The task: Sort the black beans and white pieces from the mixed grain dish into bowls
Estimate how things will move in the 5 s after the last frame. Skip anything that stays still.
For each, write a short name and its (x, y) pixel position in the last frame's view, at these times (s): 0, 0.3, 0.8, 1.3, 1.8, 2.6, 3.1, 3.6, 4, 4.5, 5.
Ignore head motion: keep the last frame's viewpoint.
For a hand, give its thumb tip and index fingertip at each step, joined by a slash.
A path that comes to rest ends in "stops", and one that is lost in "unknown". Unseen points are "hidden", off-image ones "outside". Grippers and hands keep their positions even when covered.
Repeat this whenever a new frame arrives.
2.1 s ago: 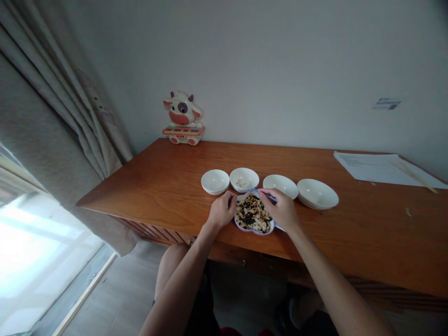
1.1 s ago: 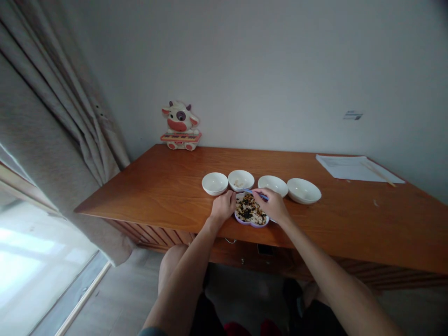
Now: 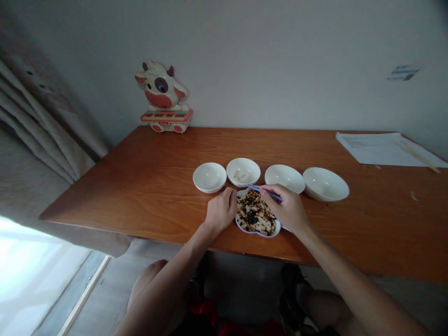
blue-purple tweezers: (265, 191) (263, 191) (264, 191) (266, 191) (262, 193) (262, 194) (261, 194) (267, 193) (269, 202) (264, 201) (274, 200)
right hand: (262, 190)/(258, 188) (261, 192)/(257, 188) (261, 192)/(256, 189) (261, 191)/(256, 189) (260, 193)/(255, 191) (257, 193)/(253, 191) (257, 195)/(253, 193) (262, 193)/(257, 191) (266, 203)/(262, 201) (260, 201)/(252, 198) (268, 201)/(262, 198)

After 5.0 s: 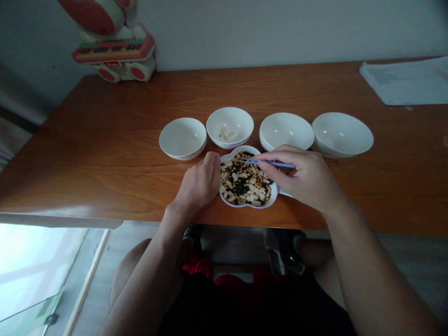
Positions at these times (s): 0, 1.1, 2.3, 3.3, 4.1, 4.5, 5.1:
blue-purple tweezers: (270, 163) (265, 168) (260, 182) (263, 181) (263, 180) stops
right hand: (262, 165)/(254, 162) (263, 174)/(253, 168) (252, 184)/(249, 183) (255, 182)/(249, 181) (255, 181)/(248, 181) (256, 181)/(249, 182) (256, 178)/(255, 182)

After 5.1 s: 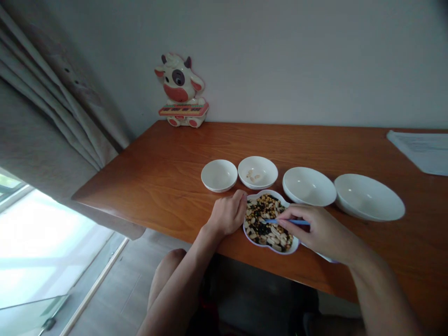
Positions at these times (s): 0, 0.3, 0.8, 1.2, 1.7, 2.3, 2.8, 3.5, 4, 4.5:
blue-purple tweezers: (286, 222) (297, 214) (287, 196) (285, 187) (297, 214) (300, 218) (301, 224) (291, 219) (303, 204) (298, 192)
small white piece: hidden (267, 207) (264, 184) hidden hidden hidden hidden hidden hidden hidden
small white piece: hidden hidden hidden hidden hidden hidden hidden hidden (272, 190) (274, 179)
right hand: (278, 221)/(277, 224) (288, 214)/(286, 216) (281, 193)/(278, 193) (278, 188)/(275, 184) (288, 211)/(283, 208) (292, 217)/(284, 214) (291, 222)/(284, 219) (284, 218)/(277, 219) (295, 202)/(291, 199) (291, 192)/(288, 186)

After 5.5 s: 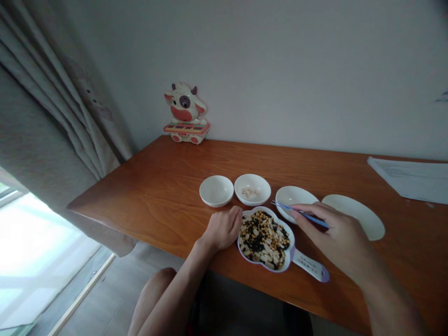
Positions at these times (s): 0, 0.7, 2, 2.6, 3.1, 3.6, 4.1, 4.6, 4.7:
blue-purple tweezers: (301, 214) (296, 228) (287, 224) (287, 233) (287, 232) stops
right hand: (291, 212)/(287, 208) (290, 227)/(282, 223) (282, 223)/(276, 219) (281, 231)/(275, 228) (278, 229)/(281, 230) (280, 228)/(277, 226) stops

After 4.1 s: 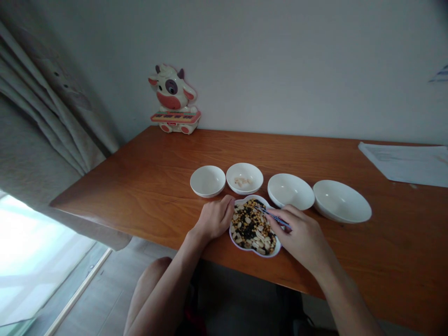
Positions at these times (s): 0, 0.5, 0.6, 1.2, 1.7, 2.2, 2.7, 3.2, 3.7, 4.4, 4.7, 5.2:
blue-purple tweezers: (275, 218) (275, 219) (275, 219) (275, 218) (276, 217) (276, 218) (306, 207) (301, 214) (284, 220) (282, 218) (284, 211) (274, 198)
black bean: hidden hidden hidden hidden hidden hidden (280, 190) (284, 203) stops
right hand: (269, 216)/(266, 212) (271, 217)/(266, 215) (271, 217)/(266, 215) (272, 217)/(267, 216) (271, 216)/(265, 214) (272, 216)/(266, 214) (297, 206)/(295, 202) (291, 210)/(288, 206) (279, 217)/(275, 215) (279, 216)/(275, 218) (277, 208)/(274, 208) (269, 195)/(267, 193)

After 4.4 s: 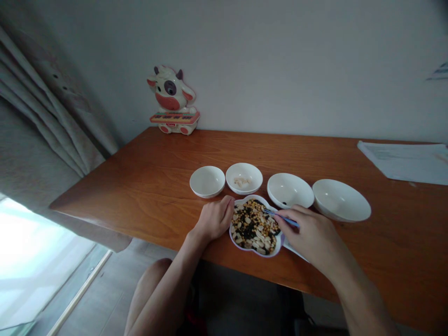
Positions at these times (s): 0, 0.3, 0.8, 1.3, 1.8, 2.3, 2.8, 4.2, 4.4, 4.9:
blue-purple tweezers: (281, 217) (283, 211) (273, 197) (276, 215) (277, 217) (275, 216) (271, 206) (275, 212) (272, 216) (268, 215)
right hand: (278, 216)/(275, 218) (276, 207)/(273, 207) (269, 195)/(266, 192) (270, 214)/(266, 212) (271, 215)/(266, 214) (271, 215)/(267, 216) (266, 204)/(263, 204) (268, 210)/(263, 210) (267, 214)/(261, 213) (262, 214)/(257, 213)

